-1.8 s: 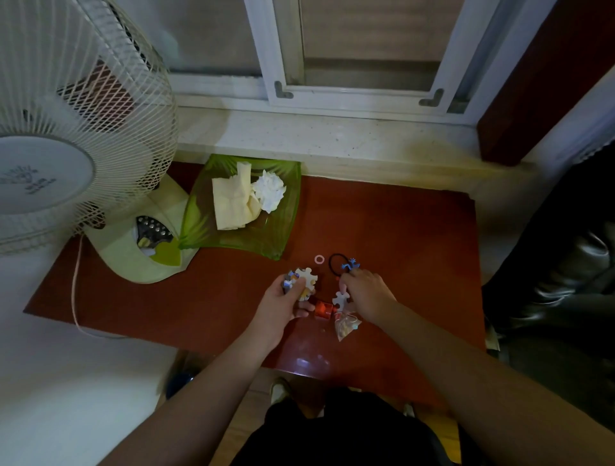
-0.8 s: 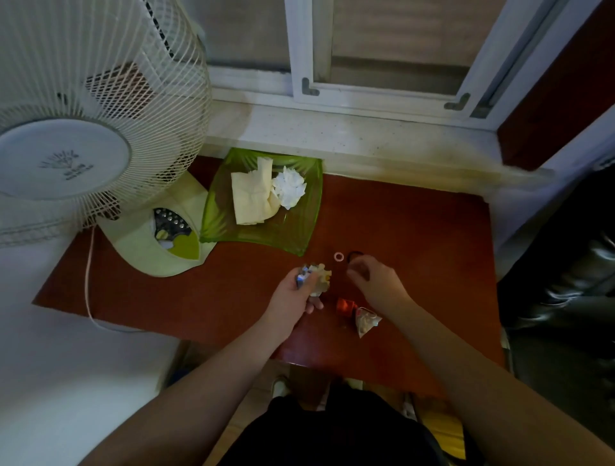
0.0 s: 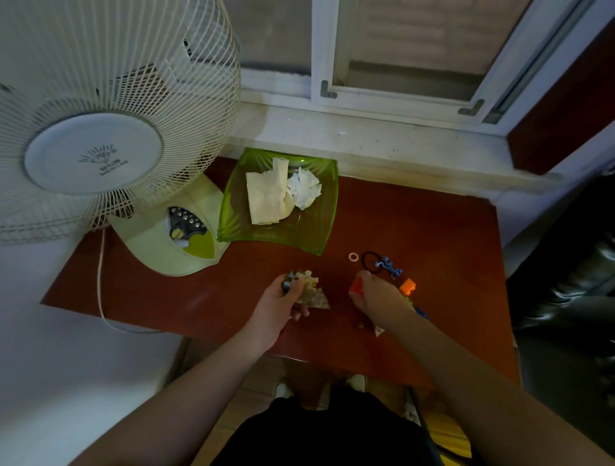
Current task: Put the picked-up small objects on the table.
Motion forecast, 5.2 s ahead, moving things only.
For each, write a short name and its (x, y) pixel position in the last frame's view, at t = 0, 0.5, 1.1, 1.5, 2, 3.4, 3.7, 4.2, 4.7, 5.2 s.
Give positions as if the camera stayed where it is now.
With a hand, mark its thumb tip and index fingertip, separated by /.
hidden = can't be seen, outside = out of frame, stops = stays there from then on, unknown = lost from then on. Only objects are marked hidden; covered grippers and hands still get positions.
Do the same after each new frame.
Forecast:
stack of white and blue puzzle pieces: (301, 285) (328, 281) (359, 277) (362, 273) (352, 275) (360, 277) (357, 276) (330, 281) (306, 294) (297, 305)
red toy block: (357, 288) (415, 268) (444, 287) hidden hidden (439, 280) (444, 279) (408, 286) hidden hidden
orange toy block: (407, 286) (407, 286) (407, 286) (407, 286) (409, 290) (444, 264) (447, 265) (418, 270) (390, 275) (362, 280)
left hand: (302, 281)/(304, 285) (330, 277)/(333, 280) (361, 272)/(362, 275) (365, 269)/(367, 272) (355, 270)/(356, 272) (364, 273)/(365, 274) (359, 272)/(362, 274) (332, 275)/(335, 274) (307, 291)/(311, 289) (296, 300)/(299, 298)
right hand: (350, 289)/(357, 278) (418, 256)/(406, 256) (444, 267)/(435, 268) (428, 269)/(421, 269) (408, 295)/(403, 279) (439, 264)/(435, 259) (446, 244)/(441, 258) (393, 257)/(389, 272) (378, 253)/(373, 256) (343, 281)/(344, 284)

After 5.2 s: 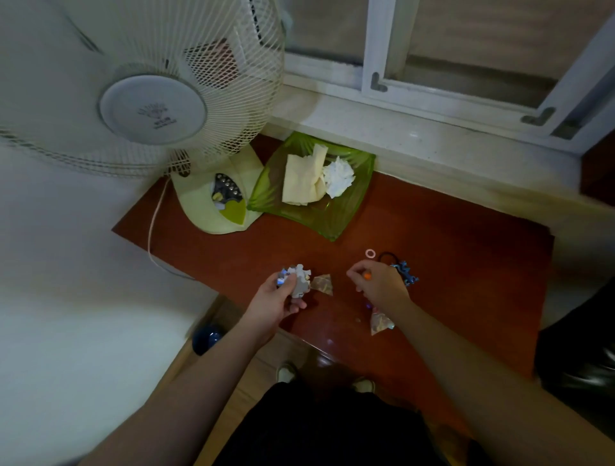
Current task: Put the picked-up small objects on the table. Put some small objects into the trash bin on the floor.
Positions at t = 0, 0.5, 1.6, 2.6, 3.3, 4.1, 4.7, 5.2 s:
stack of white and blue puzzle pieces: (296, 281) (288, 282) (177, 343) (207, 337) (213, 340) stops
red toy block: hidden hidden (139, 316) (181, 340) (163, 339) (284, 326) hidden hidden
orange toy block: (367, 275) (350, 276) (136, 300) (179, 327) (161, 323) (295, 319) hidden hidden
left hand: (295, 275)/(300, 275) (276, 276)/(280, 276) (100, 347)/(107, 346) (155, 343)/(159, 347) (150, 345)/(157, 344) (251, 304)/(262, 302) (332, 296)/(333, 276) (366, 301)/(351, 305)
right hand: (348, 271)/(348, 275) (334, 270)/(334, 275) (130, 298)/(128, 305) (176, 326)/(170, 331) (154, 320)/(152, 326) (287, 302)/(280, 306) (421, 300)/(413, 303) (428, 304)/(420, 306)

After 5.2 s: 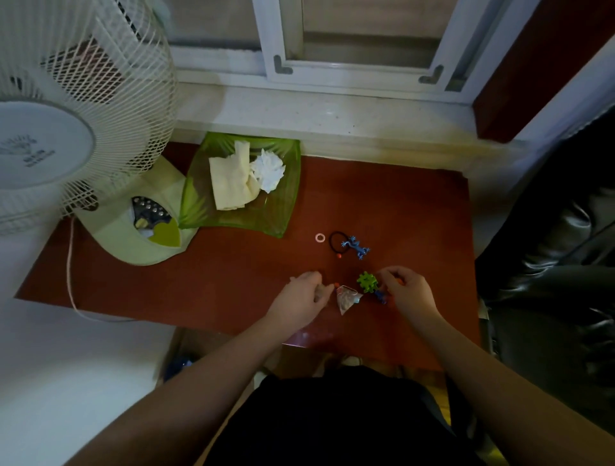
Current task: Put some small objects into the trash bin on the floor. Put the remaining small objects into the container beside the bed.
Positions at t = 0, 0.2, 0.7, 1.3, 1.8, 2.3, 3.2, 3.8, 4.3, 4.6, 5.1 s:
red toy block: hidden hidden hidden (382, 296) (382, 296) (382, 295) (365, 280) (413, 290) (449, 369) outside outside
orange toy block: hidden hidden hidden (387, 276) (378, 278) (380, 283) (369, 268) (414, 278) (458, 357) outside outside
brownish pyramid tea bag: hidden hidden hidden (296, 269) (285, 278) hidden hidden (300, 267) (331, 321) (392, 364) outside
whitish pyramid tea bag: (347, 298) (347, 298) (352, 300) hidden hidden hidden hidden hidden (337, 316) (400, 365) outside
left hand: (329, 286)/(316, 294) (330, 303)/(358, 277) (355, 309)/(347, 293) (303, 275)/(301, 266) (293, 282)/(288, 269) (295, 276)/(293, 275) (366, 270)/(366, 259) (310, 256)/(311, 271) (350, 305)/(352, 309) (408, 344)/(412, 358) outside
right hand: (384, 271)/(378, 274) (389, 270)/(383, 273) (390, 268)/(384, 272) (369, 270)/(367, 272) (359, 273)/(357, 275) (372, 264)/(364, 272) (374, 256)/(358, 256) (411, 264)/(409, 271) (462, 337)/(452, 344) outside outside

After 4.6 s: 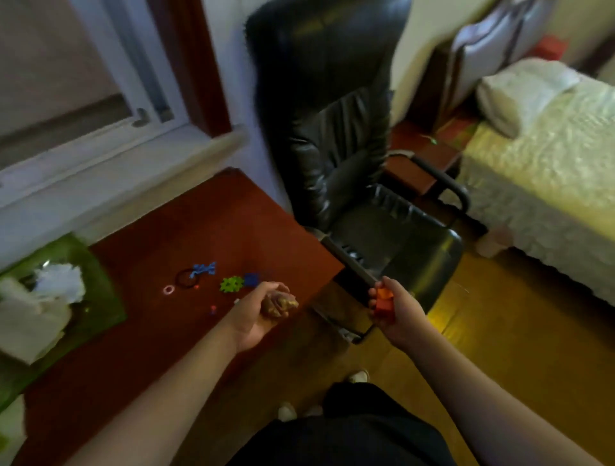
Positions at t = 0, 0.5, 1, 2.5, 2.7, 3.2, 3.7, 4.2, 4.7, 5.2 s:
red toy block: (384, 306) (539, 361) outside outside outside outside (595, 249) (611, 245) outside outside
orange toy block: (383, 293) (557, 350) outside outside outside outside (607, 236) outside outside outside
brownish pyramid tea bag: (276, 306) (441, 301) (601, 318) (603, 181) (597, 177) (554, 200) (534, 226) (534, 226) hidden hidden
whitish pyramid tea bag: (285, 303) (449, 301) (603, 322) (605, 185) (598, 179) (555, 202) (545, 213) (536, 223) hidden hidden
left hand: (278, 286)/(287, 290) (442, 286)/(453, 290) (605, 305)/(606, 311) (607, 182)/(604, 180) (596, 177)/(595, 175) (555, 200)/(553, 200) (519, 224)/(515, 223) (532, 218)/(527, 220) outside outside
right hand: (380, 280)/(375, 286) (561, 336)/(550, 338) outside outside outside outside (607, 238)/(602, 234) outside outside outside

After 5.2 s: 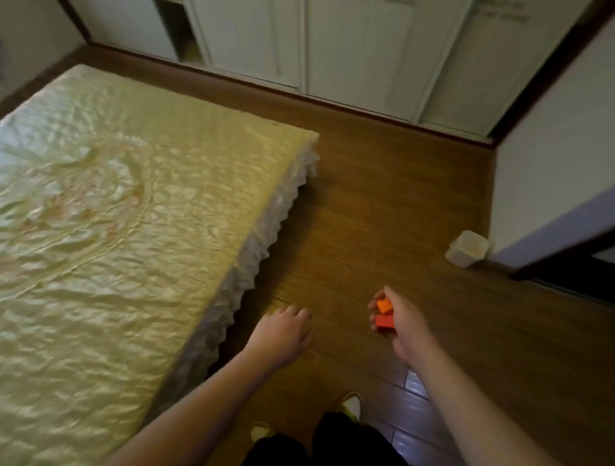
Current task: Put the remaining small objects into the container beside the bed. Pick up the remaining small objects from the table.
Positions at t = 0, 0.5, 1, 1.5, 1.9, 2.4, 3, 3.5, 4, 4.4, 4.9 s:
red toy block: (384, 322) (462, 319) (504, 283) (541, 248) (535, 232) (480, 256) (460, 263) (460, 263) (460, 263) hidden hidden
orange toy block: (384, 306) (494, 305) (538, 258) (577, 210) (570, 196) (497, 230) (484, 227) (484, 227) (484, 227) hidden hidden
left hand: (316, 327)/(311, 311) (435, 309)/(426, 292) (497, 233)/(490, 227) (535, 174)/(530, 175) (546, 161)/(542, 162) (493, 193)/(493, 193) (465, 217)/(461, 221) (492, 204)/(488, 203) (582, 171)/(579, 165) outside outside
right hand: (384, 290)/(374, 300) (500, 293)/(490, 297) (541, 251)/(535, 249) (580, 203)/(571, 202) (573, 186)/(563, 191) (498, 221)/(496, 228) (478, 242)/(474, 249) (504, 228)/(503, 227) (590, 183)/(592, 177) outside outside

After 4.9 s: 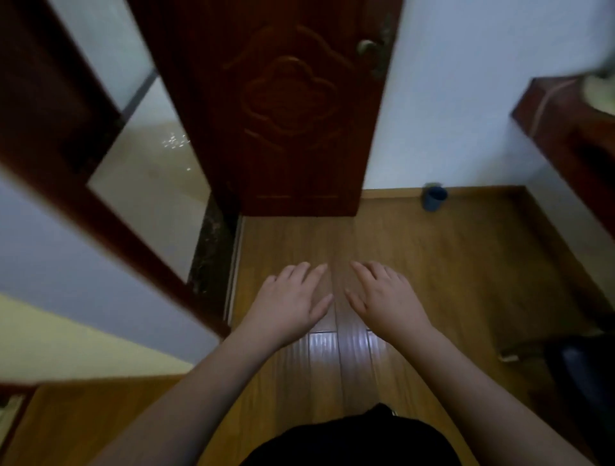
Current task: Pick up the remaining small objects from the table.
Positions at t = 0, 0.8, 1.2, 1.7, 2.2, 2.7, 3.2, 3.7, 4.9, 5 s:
left hand: (334, 292)/(326, 258) outside outside outside outside outside outside outside stops
right hand: (345, 288)/(353, 260) outside outside outside outside outside outside outside outside outside

